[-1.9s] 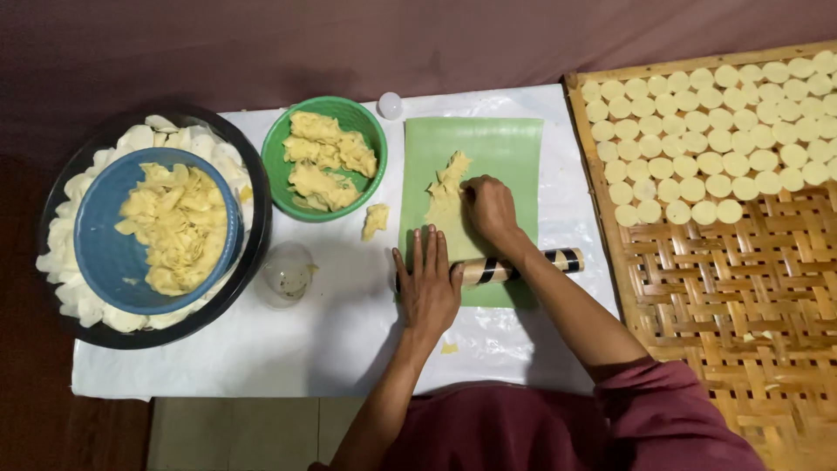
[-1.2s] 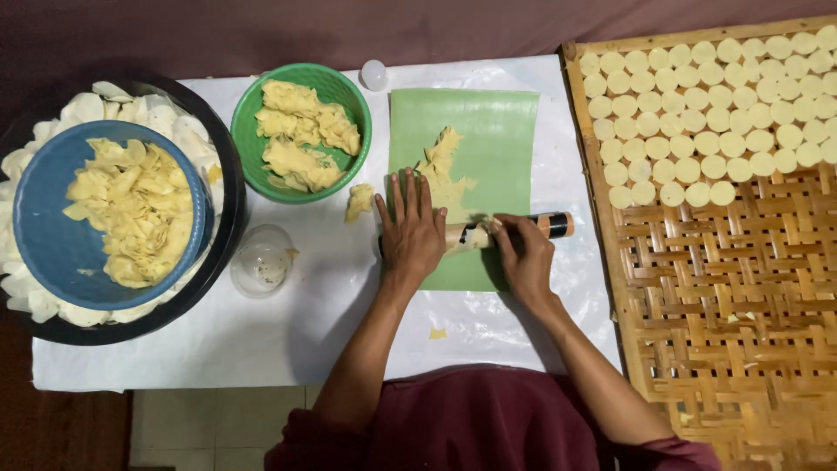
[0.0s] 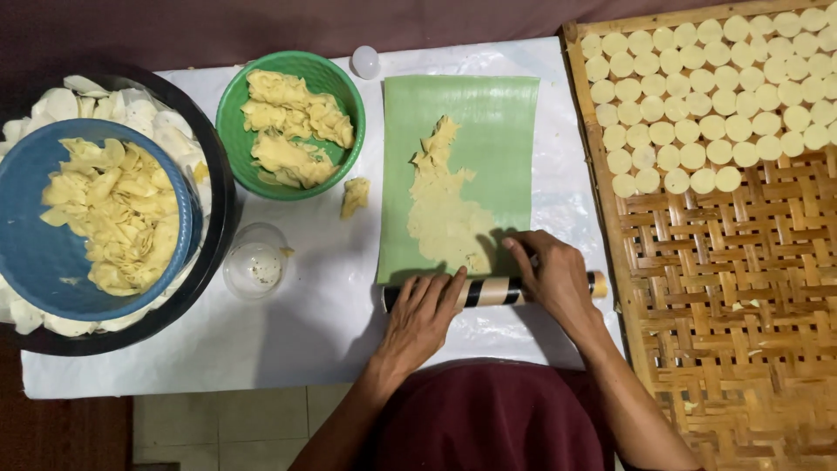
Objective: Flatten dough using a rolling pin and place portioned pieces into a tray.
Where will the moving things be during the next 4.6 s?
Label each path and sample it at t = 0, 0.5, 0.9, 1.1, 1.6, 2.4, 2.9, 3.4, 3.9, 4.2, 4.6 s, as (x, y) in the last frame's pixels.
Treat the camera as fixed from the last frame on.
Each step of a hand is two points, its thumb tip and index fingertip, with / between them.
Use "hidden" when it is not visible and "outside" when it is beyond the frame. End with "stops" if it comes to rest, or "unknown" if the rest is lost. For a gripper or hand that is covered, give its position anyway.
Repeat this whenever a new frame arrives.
black-striped rolling pin: (493, 292) (479, 246) (478, 258) (479, 247) (488, 299) (467, 316) (452, 278) (438, 266) (428, 271) (430, 252) (421, 239)
left hand: (459, 306)/(463, 277) (461, 239)/(450, 209) (465, 253)/(445, 217) (463, 231)/(438, 196) (463, 327)/(460, 294) (457, 331)/(446, 306) (444, 299)/(427, 277) (442, 282)/(422, 262) (443, 281)/(420, 259) (433, 279)/(412, 254) (421, 268)/(398, 247)
right hand: (506, 248)/(507, 243) (495, 206)/(504, 173) (491, 230)/(502, 192) (492, 219)/(505, 181) (512, 312)/(519, 279) (513, 213)/(509, 200) (462, 135)/(446, 124) (452, 154)/(454, 152) (473, 186)/(473, 161) (505, 225)/(509, 215) (517, 257)/(522, 249)

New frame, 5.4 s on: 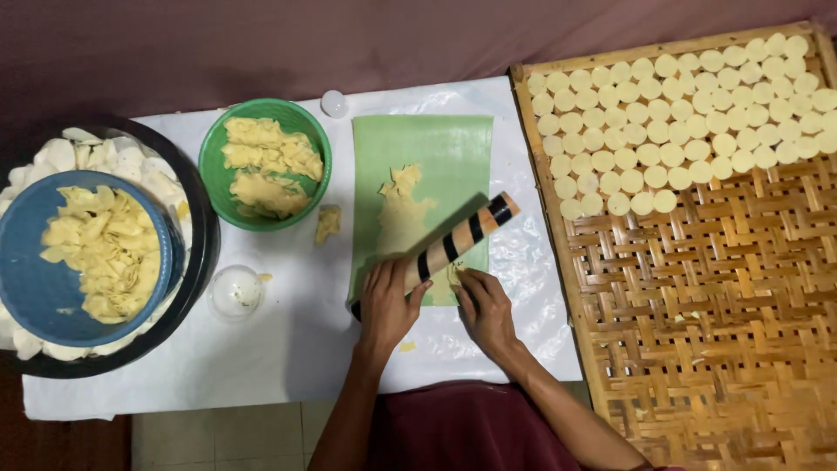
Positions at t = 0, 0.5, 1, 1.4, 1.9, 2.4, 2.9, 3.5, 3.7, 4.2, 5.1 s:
black-striped rolling pin: (435, 256) (453, 272) (450, 281) (454, 261) (453, 260) (455, 279) (458, 296) (462, 315) (462, 290) (465, 326) (450, 264)
flattened yellow dough: (409, 233) (409, 233) (398, 238) (405, 240) (408, 241) (411, 242) (409, 241) (409, 250) (412, 251) (412, 255) (415, 244)
left hand: (431, 280)/(407, 260) (440, 291)/(442, 263) (447, 292)/(443, 259) (448, 235)/(434, 203) (451, 237)/(430, 200) (436, 238)/(408, 199) (436, 285)/(417, 251) (445, 325)/(427, 286) (445, 269)/(419, 231) (442, 344)/(430, 305) (440, 236)/(411, 200)
right hand: (456, 286)/(460, 277) (469, 300)/(480, 288) (465, 270)/(479, 239) (464, 222)/(482, 191) (461, 224)/(483, 191) (463, 243)/(493, 209) (472, 279)/(487, 242) (479, 311)/(490, 277) (468, 260)/(485, 227) (474, 336)/(490, 295) (462, 235)/(476, 200)

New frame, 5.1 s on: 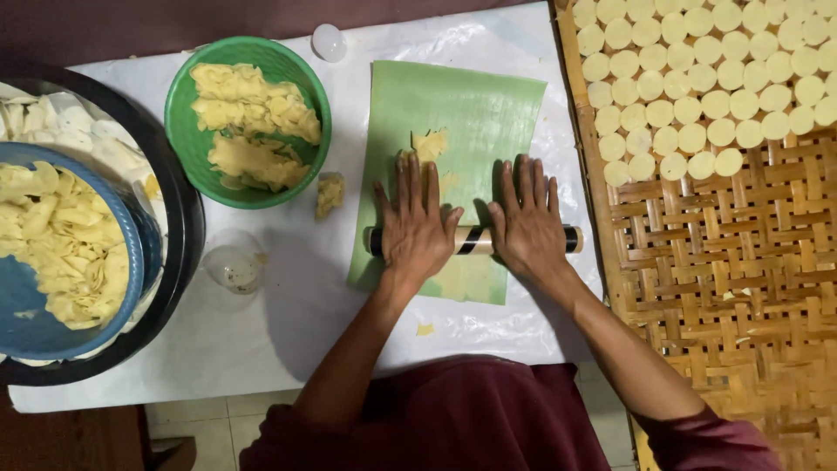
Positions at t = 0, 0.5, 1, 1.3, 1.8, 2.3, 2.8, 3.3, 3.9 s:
black-striped rolling pin: (473, 241) (474, 250) (474, 253) (474, 269) (473, 245) (468, 253) (476, 240) (476, 235) (476, 232)
green rectangular sheet: (446, 181) (446, 181) (446, 181) (446, 181) (446, 181) (446, 181) (446, 181) (446, 181) (423, 166)
flattened yellow dough: (433, 217) (434, 222) (434, 222) (430, 213) (430, 213) (430, 213) (430, 213) (430, 213) (416, 201)
left hand: (463, 209)/(432, 166) (465, 226)/(431, 179) (468, 227)/(423, 183) (469, 277)/(427, 232) (454, 226)/(408, 189) (456, 232)/(411, 194) (457, 263)/(454, 230) (460, 260)/(450, 230) (458, 253)/(453, 221)
right hand: (488, 208)/(506, 167) (487, 222)/(507, 179) (487, 229)/(514, 186) (488, 268)/(510, 226) (437, 147)/(432, 127) (444, 153)/(432, 132) (509, 268)/(513, 266) (519, 286)/(515, 271) (519, 259)/(515, 247)

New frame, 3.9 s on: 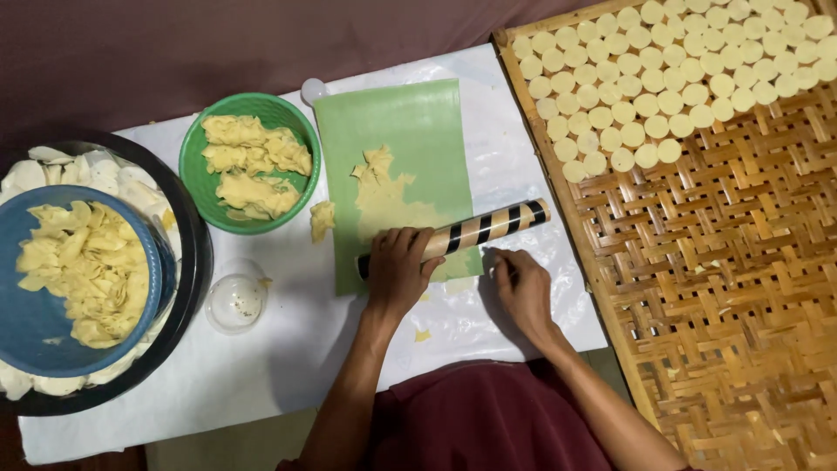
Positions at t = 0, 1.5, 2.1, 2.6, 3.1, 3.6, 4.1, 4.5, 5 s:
black-striped rolling pin: (454, 238) (445, 236) (441, 251) (454, 274) (447, 257) (453, 276) (439, 309) (434, 300) (441, 302)
green rectangular sheet: (399, 183) (396, 185) (396, 185) (396, 185) (396, 185) (396, 185) (392, 180) (414, 178) (413, 168)
flattened yellow dough: (396, 215) (398, 222) (397, 221) (398, 217) (395, 218) (394, 222) (395, 221) (419, 218) (385, 212)
left hand: (440, 259)/(431, 230) (429, 201)/(401, 168) (444, 224)/(419, 184) (458, 298)/(437, 262) (450, 252)/(424, 217) (451, 284)/(423, 247) (428, 321)/(423, 297) (421, 314)/(415, 293) (429, 315)/(423, 291)
right hand: (495, 259)/(491, 249) (457, 218)/(478, 181) (458, 226)/(477, 184) (483, 291)/(495, 255) (474, 243)/(481, 210) (485, 291)/(492, 254) (482, 252)/(483, 261) (520, 243)/(517, 232) (488, 180)/(490, 168)

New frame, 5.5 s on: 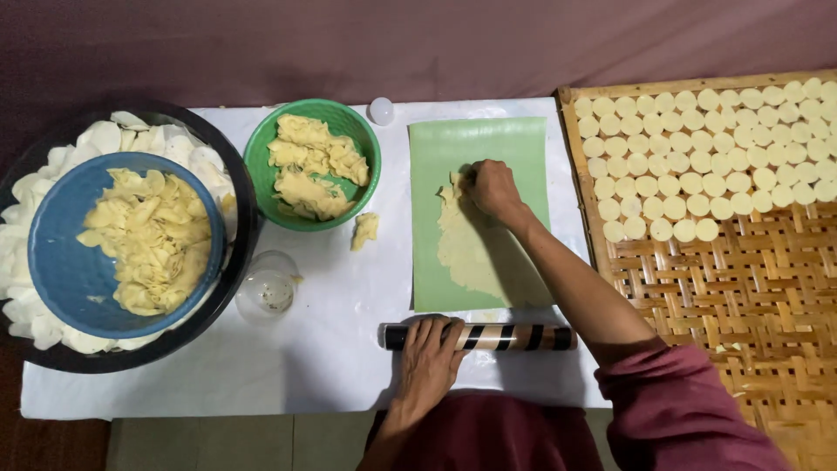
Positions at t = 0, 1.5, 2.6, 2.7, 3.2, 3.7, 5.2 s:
black-striped rolling pin: (477, 336) (483, 322) (388, 356) (384, 332) (418, 293) (447, 294) (438, 264)
flattened yellow dough: (476, 247) (476, 247) (476, 247) (476, 247) (476, 247) (476, 247) (500, 246)
left hand: (465, 346)/(462, 323) (471, 339)/(464, 312) (379, 377)/(371, 346) (378, 358)/(366, 331) (416, 319)/(396, 296) (445, 307)/(436, 280) (436, 282)/(425, 253)
right hand: (468, 185)/(474, 185) (513, 227)/(503, 196) (469, 315)/(474, 307) (461, 311)/(469, 301) (457, 313)/(458, 293) (467, 272)/(470, 241) (454, 203)/(471, 172)

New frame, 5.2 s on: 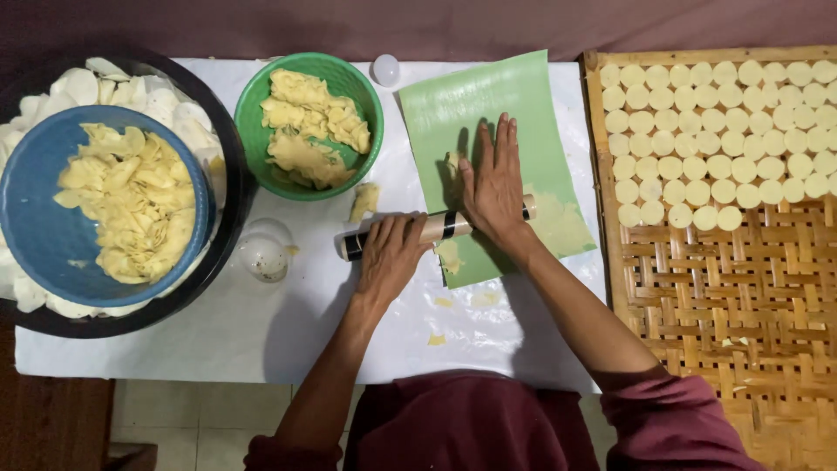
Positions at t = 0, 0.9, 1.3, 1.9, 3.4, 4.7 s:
black-striped rolling pin: (438, 226) (456, 279) (463, 297) (423, 266) (395, 258) (443, 238)
flattened yellow dough: (507, 212) (503, 202) (503, 202) (503, 202) (503, 202) (504, 194)
left hand: (436, 245)/(426, 214) (454, 286)/(433, 254) (451, 324)/(451, 294) (414, 296)/(398, 273) (399, 283)/(370, 265) (437, 239)/(419, 208)
right hand: (460, 160)/(481, 126) (479, 268)/(495, 230) (505, 304)/(511, 269) (528, 188)/(526, 170) (461, 257)/(454, 250) (461, 198)/(463, 163)

